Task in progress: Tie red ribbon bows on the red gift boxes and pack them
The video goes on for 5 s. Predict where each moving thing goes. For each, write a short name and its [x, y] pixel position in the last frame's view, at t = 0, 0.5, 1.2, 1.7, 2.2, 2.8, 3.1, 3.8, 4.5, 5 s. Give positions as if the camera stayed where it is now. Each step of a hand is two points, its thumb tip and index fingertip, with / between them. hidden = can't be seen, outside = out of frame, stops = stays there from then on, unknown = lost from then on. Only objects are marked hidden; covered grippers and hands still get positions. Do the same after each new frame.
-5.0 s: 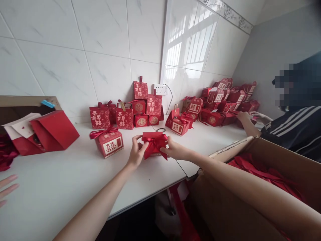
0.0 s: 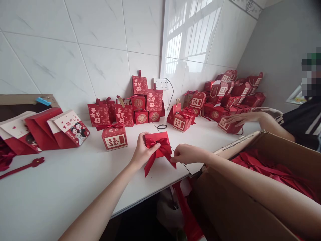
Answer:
red gift box with ribbon bow: [157, 145] [158, 146] [160, 144] [160, 144] [161, 143] [163, 151] [161, 152] [160, 153] [158, 156] [159, 158]
left hand: [159, 143]/[150, 135] [155, 141]/[149, 136] [151, 139]/[146, 145] [150, 139]/[146, 145] [153, 140]/[151, 142] [160, 143]/[155, 148] [155, 138]/[151, 144] [153, 138]/[151, 139] [152, 140]/[150, 142] [143, 138]/[143, 138]
right hand: [172, 160]/[178, 162] [166, 144]/[171, 145] [167, 139]/[173, 143] [170, 140]/[177, 142] [171, 138]/[175, 140] [162, 155]/[162, 152] [165, 151]/[163, 153] [172, 148]/[167, 145] [166, 151]/[165, 153] [162, 153]/[164, 155]

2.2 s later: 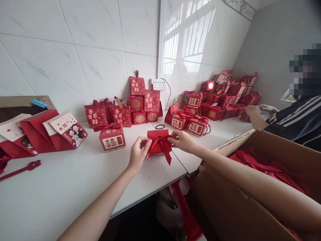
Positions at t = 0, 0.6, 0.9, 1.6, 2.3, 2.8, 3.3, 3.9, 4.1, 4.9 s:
red gift box with ribbon bow: [159, 143] [161, 151] [159, 152] [158, 154] [157, 156] stops
left hand: [151, 140]/[149, 143] [158, 143]/[153, 149] [153, 138]/[149, 144] [151, 139]/[149, 139] [149, 141]/[149, 142] [141, 138]/[141, 138] [138, 137]/[138, 138] [140, 136]/[139, 137] [141, 135]/[140, 137] [139, 138]/[139, 140]
right hand: [169, 138]/[173, 140] [160, 155]/[160, 153] [163, 151]/[161, 153] [170, 147]/[165, 145] [164, 151]/[163, 153] [160, 153]/[162, 155] [160, 154]/[159, 154] [162, 151]/[159, 151] [165, 153]/[157, 148] [166, 150]/[158, 144]

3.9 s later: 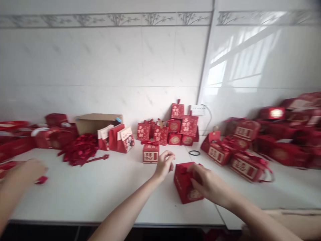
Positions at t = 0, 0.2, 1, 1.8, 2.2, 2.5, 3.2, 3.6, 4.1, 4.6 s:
red gift box with ribbon bow: [189, 182] [188, 183] [190, 183] [193, 180] [190, 182] [191, 182] [191, 186] stops
left hand: [175, 156]/[174, 157] [176, 156]/[175, 157] [174, 157]/[173, 159] [188, 170]/[192, 171] [188, 172]/[192, 174] [191, 172]/[193, 174] [192, 174]/[192, 176] stops
right hand: [194, 179]/[191, 177] [197, 182]/[189, 173] [199, 180]/[190, 170] [200, 196]/[199, 204] [194, 200]/[199, 212] [194, 201]/[197, 211] [191, 203]/[197, 216] [199, 181]/[206, 188] [201, 188]/[208, 196] [202, 173]/[206, 174]

